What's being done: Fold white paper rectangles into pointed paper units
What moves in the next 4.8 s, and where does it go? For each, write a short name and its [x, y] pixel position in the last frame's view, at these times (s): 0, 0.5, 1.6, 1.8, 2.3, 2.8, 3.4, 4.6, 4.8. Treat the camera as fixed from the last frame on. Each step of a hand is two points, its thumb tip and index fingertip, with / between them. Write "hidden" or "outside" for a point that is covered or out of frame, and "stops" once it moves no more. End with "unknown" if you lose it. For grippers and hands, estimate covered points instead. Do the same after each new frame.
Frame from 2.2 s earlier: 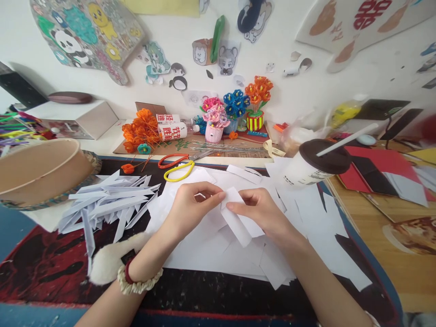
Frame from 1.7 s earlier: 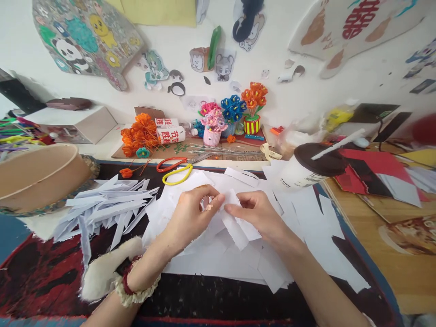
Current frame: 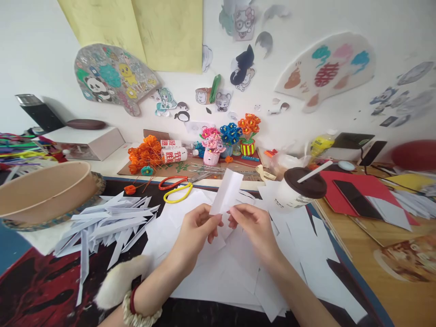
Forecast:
left hand: [225, 214]/[221, 220] [228, 216]/[223, 228] [218, 219]/[225, 221] [216, 218]/[224, 219] [215, 218]/[224, 221] [217, 219]/[224, 221] [216, 217]/[227, 217] [222, 213]/[223, 221] [222, 213]/[221, 223]
right hand: [229, 209]/[227, 216] [230, 211]/[231, 224] [229, 215]/[233, 231] [227, 220]/[230, 230] [228, 222]/[229, 232] [228, 224]/[231, 232] [232, 214]/[234, 226] [226, 217]/[222, 218] [226, 218]/[221, 220]

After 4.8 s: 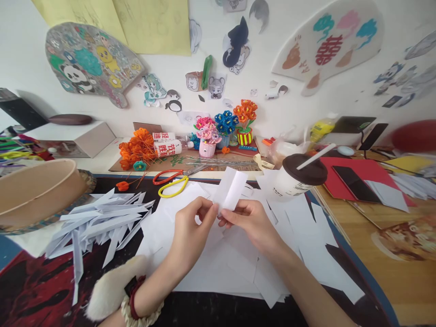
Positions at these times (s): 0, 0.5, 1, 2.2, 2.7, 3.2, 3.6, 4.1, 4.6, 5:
small creased white paper rectangle: [230, 192] [231, 193] [227, 193] [233, 191] [230, 195] [228, 195] [226, 199] [223, 220] [226, 224] [230, 226]
left hand: [218, 206]/[217, 216] [219, 207]/[218, 217] [217, 206]/[217, 220] [227, 211]/[228, 222] [219, 205]/[218, 219] [215, 205]/[216, 221] [215, 204]/[210, 217] [214, 206]/[213, 206] [213, 211]/[224, 208] [217, 218]/[229, 212]
right hand: [221, 211]/[217, 213] [221, 212]/[219, 215] [221, 210]/[220, 216] [228, 208]/[230, 216] [224, 212]/[225, 217] [222, 213]/[223, 218] [222, 207]/[219, 207] [222, 211]/[218, 212] [227, 204]/[239, 223] [228, 204]/[242, 222]

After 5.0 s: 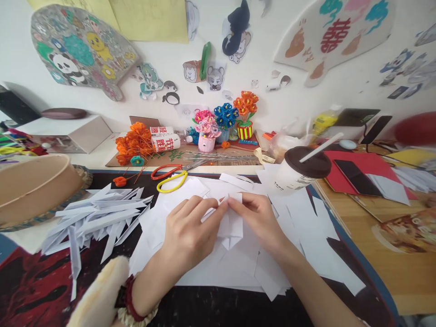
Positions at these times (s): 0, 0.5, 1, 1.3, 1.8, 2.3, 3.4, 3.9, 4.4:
small creased white paper rectangle: [230, 221] [221, 222] [225, 218] [227, 218] [228, 219] [228, 222] [228, 225] stops
left hand: [216, 212]/[229, 206] [217, 199]/[212, 203] [218, 203]/[218, 207] [220, 204]/[218, 207] [221, 207]/[218, 208] [218, 202]/[218, 210] [215, 203]/[216, 212] [215, 205]/[207, 220] [213, 201]/[205, 217]
right hand: [228, 198]/[242, 216] [221, 208]/[219, 208] [223, 213]/[230, 222] [222, 212]/[234, 222] [222, 211]/[232, 223] [220, 214]/[235, 226] [220, 216]/[247, 222] [220, 214]/[249, 219] [219, 216]/[235, 223]

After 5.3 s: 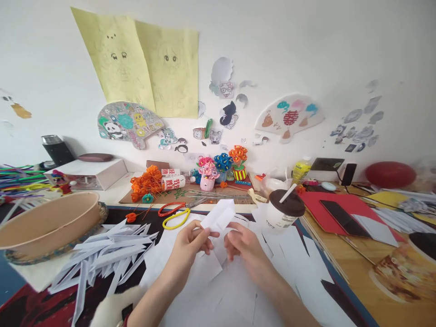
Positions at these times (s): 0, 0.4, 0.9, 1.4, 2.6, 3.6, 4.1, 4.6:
small creased white paper rectangle: [218, 221] [220, 223] [222, 227] [222, 228] [222, 222] [225, 225] stops
left hand: [214, 226]/[208, 234] [223, 239]/[218, 247] [224, 241]/[218, 251] [213, 241]/[221, 245] [220, 234]/[220, 246] [222, 237]/[220, 251] stops
right hand: [228, 231]/[222, 229] [226, 232]/[228, 244] [223, 236]/[227, 251] [228, 235]/[234, 251] [222, 244]/[222, 255] [224, 241]/[226, 252] [223, 243]/[223, 248] [225, 245]/[223, 248]

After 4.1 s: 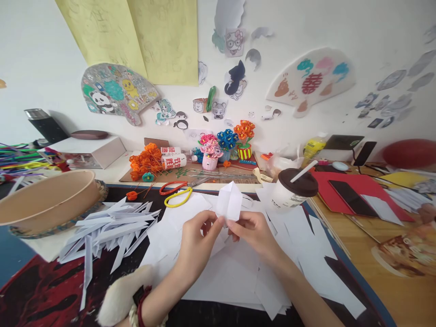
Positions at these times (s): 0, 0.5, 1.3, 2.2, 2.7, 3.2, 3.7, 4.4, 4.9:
small creased white paper rectangle: [229, 204] [229, 207] [233, 212] [240, 208] [238, 207] [230, 216] [222, 231] stops
left hand: [223, 218]/[223, 229] [224, 217]/[225, 230] [223, 218]/[223, 235] [232, 226]/[231, 238] [230, 224]/[228, 234] [217, 221]/[218, 225] [209, 232]/[211, 235] [210, 224]/[215, 224] [210, 223]/[220, 225]
right hand: [225, 223]/[225, 227] [227, 225]/[225, 227] [229, 223]/[229, 230] [234, 220]/[239, 229] [231, 218]/[233, 226] [241, 206]/[238, 208] [232, 230]/[229, 228] [233, 225]/[229, 228] [239, 225]/[229, 231]

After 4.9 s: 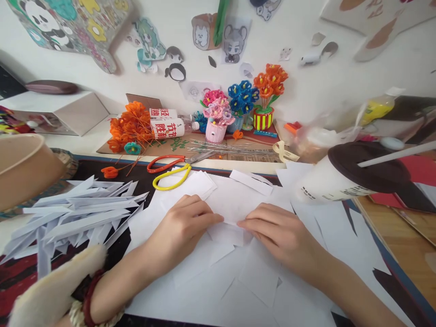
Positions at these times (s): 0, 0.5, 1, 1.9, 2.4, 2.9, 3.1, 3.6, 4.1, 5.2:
left hand: [212, 219]/[226, 222] [218, 230]/[233, 223] [217, 232]/[230, 225] [217, 231]/[226, 225] [219, 230]/[227, 224] [221, 230]/[229, 228] [220, 232]/[229, 228] [217, 231]/[227, 228] [204, 226]/[224, 222] [221, 224]/[220, 211]
right hand: [254, 224]/[239, 231] [255, 226]/[236, 228] [247, 229]/[245, 241] [251, 227]/[245, 236] [250, 229]/[247, 241] [260, 226]/[239, 227] [263, 226]/[233, 221] [279, 229]/[242, 228] [280, 226]/[241, 231] [278, 244]/[255, 222]

